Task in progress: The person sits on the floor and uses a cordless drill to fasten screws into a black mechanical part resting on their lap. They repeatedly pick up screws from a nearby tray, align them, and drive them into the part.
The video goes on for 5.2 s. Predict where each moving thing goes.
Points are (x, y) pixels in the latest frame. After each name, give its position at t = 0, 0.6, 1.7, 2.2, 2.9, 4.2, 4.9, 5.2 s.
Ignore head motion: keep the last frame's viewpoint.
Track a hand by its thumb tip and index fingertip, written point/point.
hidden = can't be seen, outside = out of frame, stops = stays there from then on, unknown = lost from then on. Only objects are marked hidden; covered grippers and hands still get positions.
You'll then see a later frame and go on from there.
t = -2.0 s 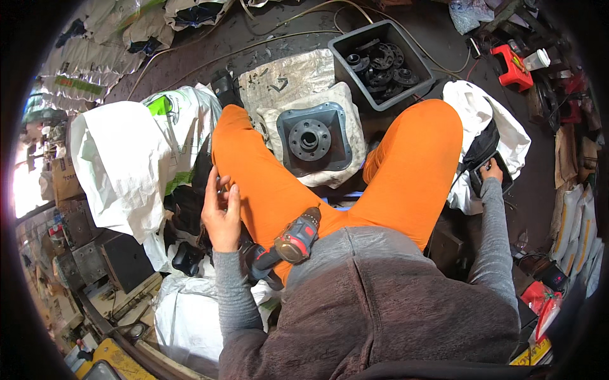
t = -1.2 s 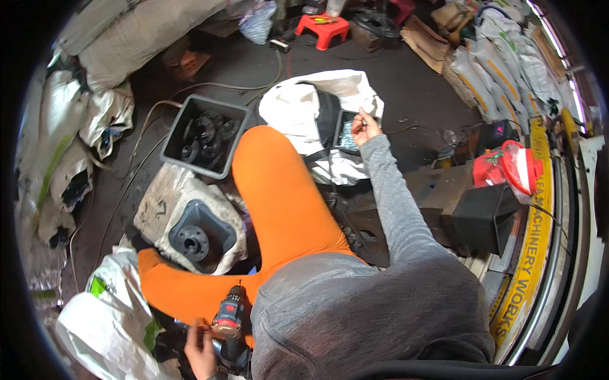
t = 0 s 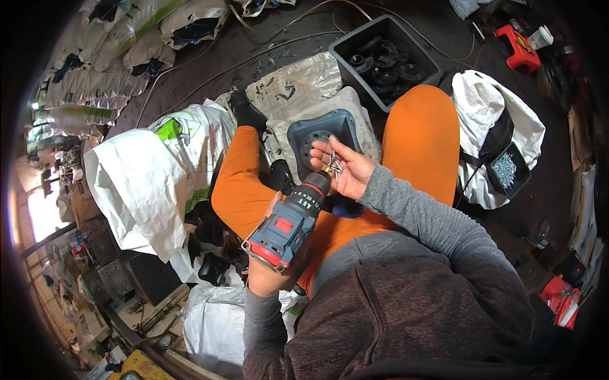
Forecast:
red and grey cordless drill: (287, 226) (303, 234) (270, 221) (265, 193) (256, 167) (270, 162) (320, 249) (321, 244)
handful of silver screws: (333, 166) (332, 175) (361, 175) (345, 152) (342, 153) hidden hidden hidden
left hand: (307, 239)/(298, 209) (309, 246)/(292, 206) (288, 234)/(287, 206) (276, 209)/(276, 192) (271, 186)/(268, 168) (281, 178)/(277, 162) (311, 268)/(308, 234) (326, 172)/(299, 123)
right hand: (334, 138)/(314, 145) (332, 146)/(315, 160) (349, 144)/(339, 154) (326, 147)/(333, 157) (325, 147)/(330, 156) (329, 160)/(343, 169) (331, 132)/(338, 142) (337, 132)/(341, 143)

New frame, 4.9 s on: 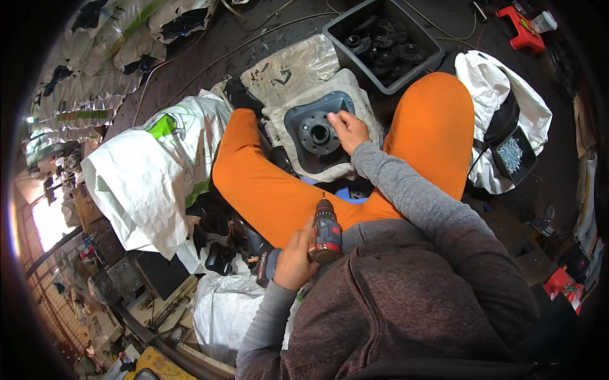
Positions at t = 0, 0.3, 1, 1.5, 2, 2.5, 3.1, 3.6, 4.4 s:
red and grey cordless drill: (322, 237) (323, 232) (323, 232) (323, 232) (286, 228) (308, 228) (313, 232) (276, 199) (287, 179)
handful of silver screws: hidden hidden hidden (373, 122) (358, 150) (350, 158) (342, 164) (365, 147) (351, 148)
left hand: (313, 258)/(309, 223) (325, 158)/(294, 110) (338, 150)/(320, 108) (286, 222)/(279, 190) (302, 252)/(291, 224) (316, 243)/(312, 216) (312, 247)/(298, 211) (285, 218)/(281, 195) (283, 200)/(285, 176)
right hand: (329, 116)/(337, 127) (336, 116)/(340, 127) (336, 117)/(339, 125) (369, 112)/(360, 102) (350, 140)/(337, 125) (342, 145)/(334, 129) (336, 151)/(323, 142) (363, 131)/(353, 125) (348, 132)/(338, 129)

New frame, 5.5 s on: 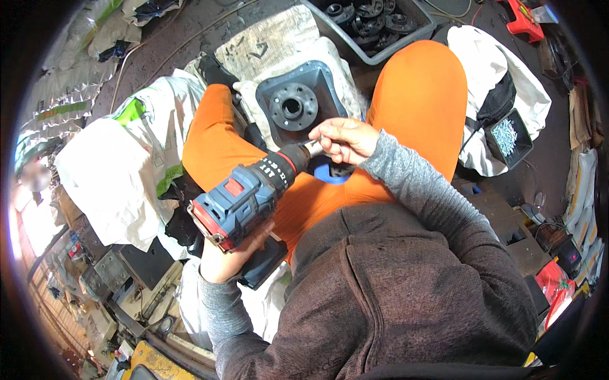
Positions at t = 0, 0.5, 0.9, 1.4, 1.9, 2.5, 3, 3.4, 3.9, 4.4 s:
red and grey cordless drill: (244, 198) (250, 204) (246, 165) (271, 158) (272, 148) (265, 179) (246, 178) (259, 182) (280, 181) (253, 167)
handful of silver screws: (322, 142) (315, 148) hidden hidden hidden (331, 127) (327, 136) (321, 130) (315, 131) (307, 113)
left hand: (269, 223)/(261, 207) (266, 224)/(267, 206) (259, 191)/(257, 170) (278, 184)/(276, 147) (275, 173)/(276, 143) (286, 204)/(282, 186) (274, 203)/(271, 185) (277, 199)/(280, 185) (290, 203)/(288, 166) (273, 195)/(275, 167)
right hand: (322, 127)/(310, 137) (316, 132)/(304, 145) (323, 96)/(319, 98) (307, 99)/(306, 106) (305, 99)/(306, 105) (339, 84)/(302, 102) (313, 113)/(294, 119) (317, 104)/(307, 109) (313, 106)/(304, 113) (312, 100)/(301, 115)

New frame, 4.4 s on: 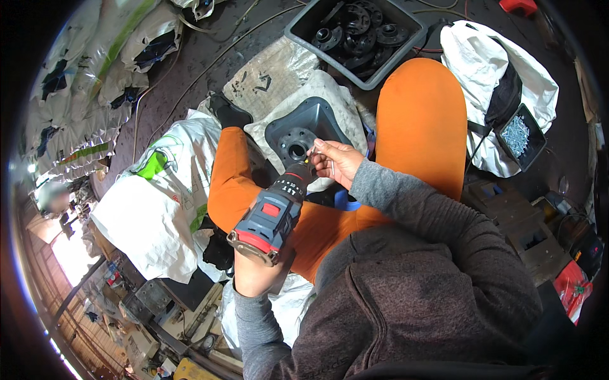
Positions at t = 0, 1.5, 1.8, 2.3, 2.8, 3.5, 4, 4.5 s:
red and grey cordless drill: (269, 217) (272, 177) (270, 169) (317, 258) stops
black square flared housing: (311, 117) (309, 120) (306, 118) (284, 145) (204, 284) (190, 294) stops
round black flange with holes: (297, 148) (301, 151) (305, 147) (299, 170) (223, 274) (200, 295) stops
left hand: (290, 238)/(288, 216) (275, 204)/(274, 172) (272, 203)/(269, 178) (296, 270)/(281, 240) (210, 288)/(209, 282) (240, 252)/(231, 248) (253, 253)/(245, 250) (259, 248)/(252, 248)
right hand: (317, 139)/(310, 154) (310, 153)/(315, 157) (309, 145)/(314, 151) (319, 144)/(324, 147) (284, 200)/(281, 197) (267, 227)/(271, 223) (261, 237)/(266, 236) (266, 232)/(272, 232)

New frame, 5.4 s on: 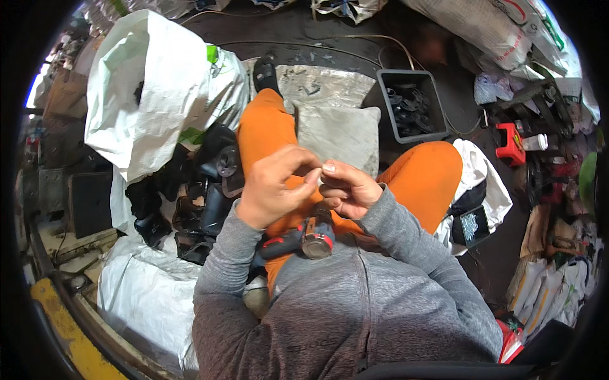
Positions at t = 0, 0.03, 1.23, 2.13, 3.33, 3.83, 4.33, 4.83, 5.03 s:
red and grey cordless drill: (307, 237) (307, 237) (307, 237) (307, 237) (308, 225) (312, 187) (312, 183) (305, 182) (308, 185)
handful of silver screws: hidden hidden hidden hidden hidden (372, 171) (372, 180) (356, 163) (352, 167)
black square flared housing: hidden hidden (152, 84) (341, 142) (366, 126) stops
round black flange with holes: hidden hidden hidden (404, 91) (341, 139) (353, 136) stops
left hand: (314, 173)/(316, 166) (312, 174)/(313, 167) (176, 88)/(163, 92) (309, 144)/(303, 144) (298, 236)/(302, 197) (313, 214)/(322, 184) (314, 214)/(325, 193) (302, 206)/(313, 192) (306, 208)/(319, 190)
right hand: (326, 166)/(324, 171) (325, 167)/(323, 173) (405, 149)/(394, 144) (402, 95)/(403, 85) (353, 132)/(354, 142) (390, 140)/(359, 141) (371, 159)/(354, 152) (365, 160)/(357, 152) (362, 161)/(354, 154)

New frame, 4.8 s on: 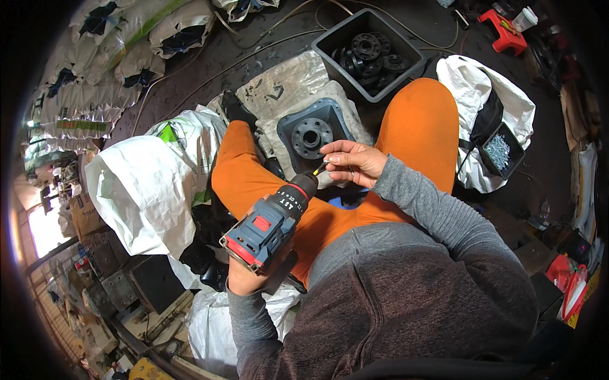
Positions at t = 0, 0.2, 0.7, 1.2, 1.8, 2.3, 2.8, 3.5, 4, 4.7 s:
red and grey cordless drill: (267, 225) (269, 229) (246, 184) (248, 161) (247, 148) (245, 148) (257, 144) (250, 153) (289, 199) (285, 213)
handful of silver screws: (326, 164) (325, 171) hidden hidden hidden hidden hidden hidden (346, 163) (341, 176)
left hand: (282, 242)/(284, 227) (284, 242)/(285, 225) (266, 201)/(268, 183) (264, 175)/(262, 163) (261, 166)/(257, 152) (261, 165)/(256, 151) (268, 164)/(264, 152) (270, 171)/(270, 152) (303, 219)/(305, 201) (301, 236)/(296, 217)
right hand: (332, 158)/(323, 152) (330, 160)/(322, 155) (338, 129)/(340, 127) (313, 135)/(316, 137) (310, 130)/(314, 134) (308, 133)/(313, 137) (316, 140)/(322, 141) (322, 127)/(326, 123) (348, 116)/(320, 132) (330, 137)/(306, 157)

